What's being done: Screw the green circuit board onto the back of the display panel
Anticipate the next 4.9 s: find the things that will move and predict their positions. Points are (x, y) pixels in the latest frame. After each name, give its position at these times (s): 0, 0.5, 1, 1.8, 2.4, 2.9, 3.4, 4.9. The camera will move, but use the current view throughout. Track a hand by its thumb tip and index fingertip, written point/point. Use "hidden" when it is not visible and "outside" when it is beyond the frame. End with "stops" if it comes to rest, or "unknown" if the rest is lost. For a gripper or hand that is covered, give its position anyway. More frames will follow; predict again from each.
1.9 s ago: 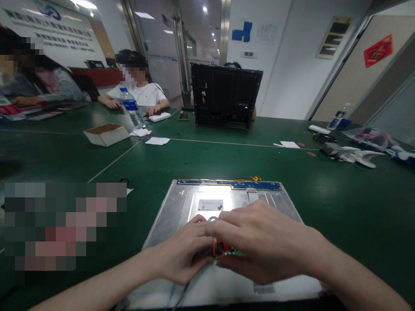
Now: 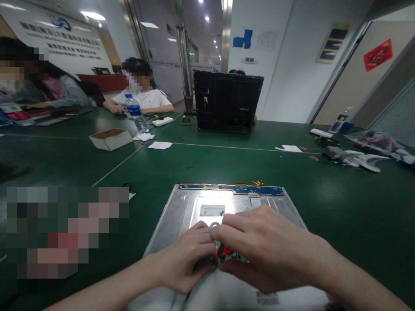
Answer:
right hand: (226, 263)/(220, 248) (227, 258)/(220, 248) (231, 250)/(227, 243) (225, 267)/(226, 252) (232, 261)/(224, 252) (222, 262)/(218, 247) (221, 264)/(223, 244) (234, 263)/(223, 256)

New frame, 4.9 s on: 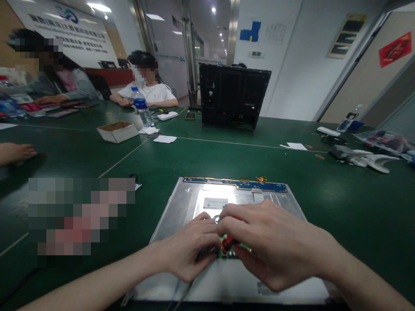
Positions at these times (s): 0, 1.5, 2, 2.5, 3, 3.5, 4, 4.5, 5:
right hand: (236, 253)/(226, 246) (225, 251)/(230, 239) (225, 258)/(228, 242) (227, 254)/(230, 240) (227, 255)/(231, 241) (226, 258)/(228, 240) (228, 252)/(228, 237) (229, 250)/(232, 238) (230, 254)/(233, 239)

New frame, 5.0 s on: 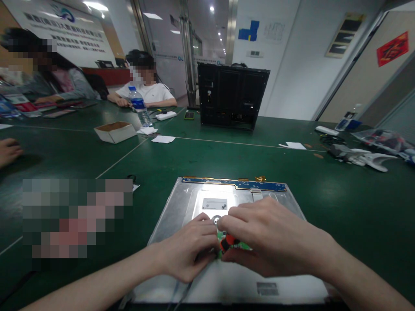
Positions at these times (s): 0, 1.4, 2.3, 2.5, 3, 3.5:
red and black screwdriver: (228, 242) (229, 242) (225, 243) (224, 246) (230, 232) (227, 241)
right hand: (229, 254)/(232, 240) (222, 255)/(233, 240) (218, 242)/(222, 241) (223, 256)/(218, 245) (225, 248)/(225, 233) (230, 254)/(228, 244)

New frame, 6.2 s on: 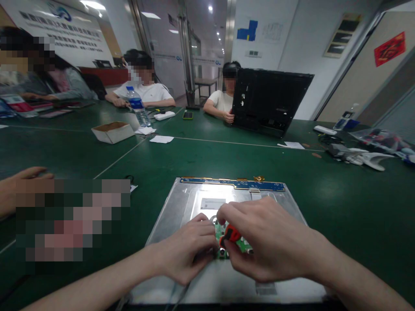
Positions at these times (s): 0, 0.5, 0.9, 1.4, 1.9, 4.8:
right hand: (228, 244)/(229, 235) (224, 247)/(228, 233) (222, 255)/(226, 235) (220, 263)/(224, 241) (220, 256)/(228, 239) (229, 257)/(232, 243)

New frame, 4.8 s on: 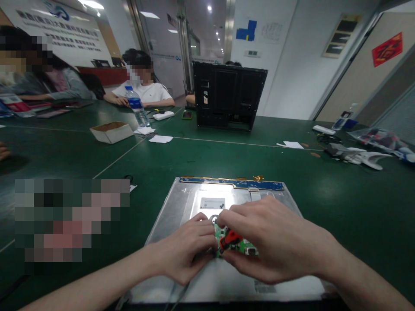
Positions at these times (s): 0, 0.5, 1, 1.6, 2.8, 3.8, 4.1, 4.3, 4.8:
right hand: (229, 256)/(231, 242) (229, 246)/(234, 234) (231, 253)/(230, 239) (221, 254)/(227, 235) (224, 248)/(226, 236) (225, 243)/(227, 238) (222, 243)/(226, 238) (223, 251)/(226, 240) (221, 246)/(228, 238)

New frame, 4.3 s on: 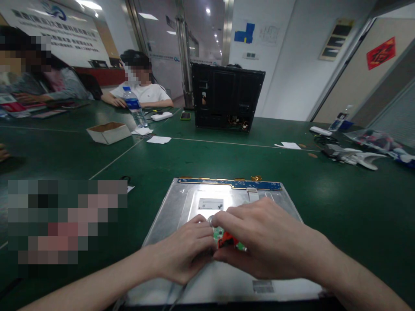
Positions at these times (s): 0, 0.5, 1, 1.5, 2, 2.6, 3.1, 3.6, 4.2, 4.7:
red and black screwdriver: (226, 239) (228, 238) (229, 238) (230, 237) (232, 236) (229, 239) (228, 238) (238, 227) (242, 220) (240, 222)
right hand: (221, 251)/(224, 239) (219, 245)/(227, 238) (218, 248)/(227, 236) (223, 243)/(230, 238) (224, 242)/(231, 239) (217, 247)/(226, 238) (224, 246)/(225, 240) (233, 231)/(232, 226) (237, 224)/(236, 217) (235, 229)/(235, 222)

